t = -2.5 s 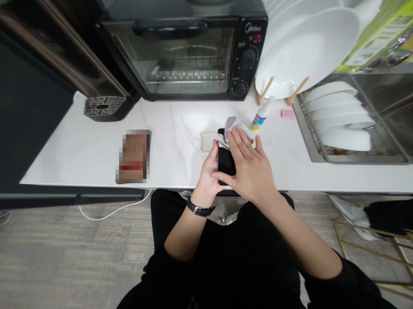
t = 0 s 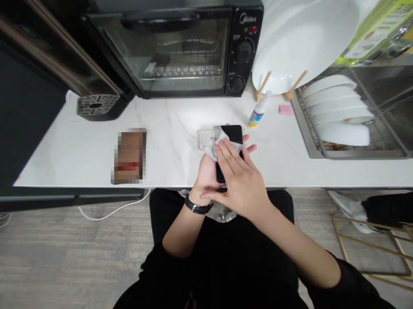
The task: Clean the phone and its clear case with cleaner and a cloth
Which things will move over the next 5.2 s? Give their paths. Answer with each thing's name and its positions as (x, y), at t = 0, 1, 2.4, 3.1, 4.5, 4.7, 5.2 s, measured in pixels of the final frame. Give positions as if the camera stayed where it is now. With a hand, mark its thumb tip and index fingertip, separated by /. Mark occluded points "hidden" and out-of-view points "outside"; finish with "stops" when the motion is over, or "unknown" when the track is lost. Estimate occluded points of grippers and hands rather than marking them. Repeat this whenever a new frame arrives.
light grey cleaning cloth: (221, 143) (224, 166) (220, 145) (223, 143) (222, 139) (222, 162) (228, 127)
right hand: (201, 190)/(216, 147) (203, 217)/(219, 172) (196, 190)/(214, 149) (201, 187)/(219, 146) (202, 182)/(217, 143) (205, 208)/(216, 168) (204, 171)/(223, 132)

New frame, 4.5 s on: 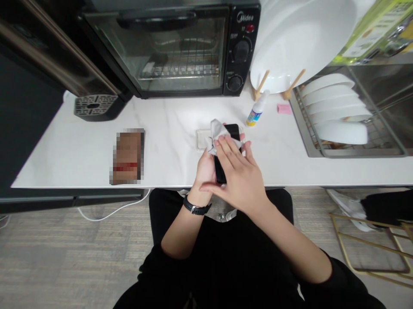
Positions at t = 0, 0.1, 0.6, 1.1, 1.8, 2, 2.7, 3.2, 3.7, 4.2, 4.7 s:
black smartphone: (227, 154) (225, 151) (224, 152) (225, 153) (223, 153) (219, 155) (201, 165) (243, 158) (246, 160) (232, 157) (229, 156)
light grey cleaning cloth: (221, 139) (220, 162) (226, 127) (230, 143) (229, 132) (213, 150) (272, 136) stops
clear phone case: (208, 138) (208, 138) (208, 138) (208, 138) (208, 138) (208, 138) (208, 138) (208, 138) (219, 148) (221, 151) (225, 151)
right hand: (200, 182)/(215, 143) (203, 209)/(214, 168) (203, 171)/(221, 132) (207, 186)/(227, 148) (208, 175)/(226, 137) (204, 184)/(211, 153) (254, 176)/(260, 157) (236, 183)/(247, 152) (244, 178)/(246, 154) (229, 172)/(245, 147) (223, 180)/(239, 147)

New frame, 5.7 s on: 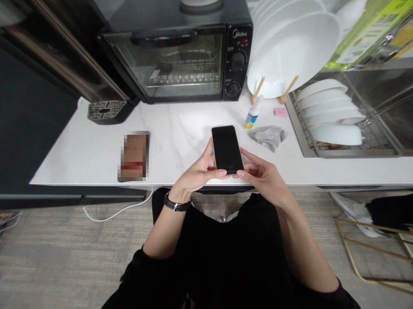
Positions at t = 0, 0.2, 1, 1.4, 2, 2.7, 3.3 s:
light grey cleaning cloth: (268, 136) (268, 136) (268, 137) (229, 131) (225, 133) (224, 140) (223, 139)
left hand: (231, 173)/(221, 134) (226, 159)/(223, 132) (206, 138)/(228, 134) (216, 140)/(230, 133) (215, 140)/(227, 132) (213, 142)/(228, 135) (213, 143)/(227, 136)
right hand: (234, 172)/(237, 148) (237, 172)/(239, 147) (267, 137)/(262, 133) (209, 165)/(217, 135) (204, 167)/(219, 132) (197, 181)/(211, 142) (198, 169)/(214, 137)

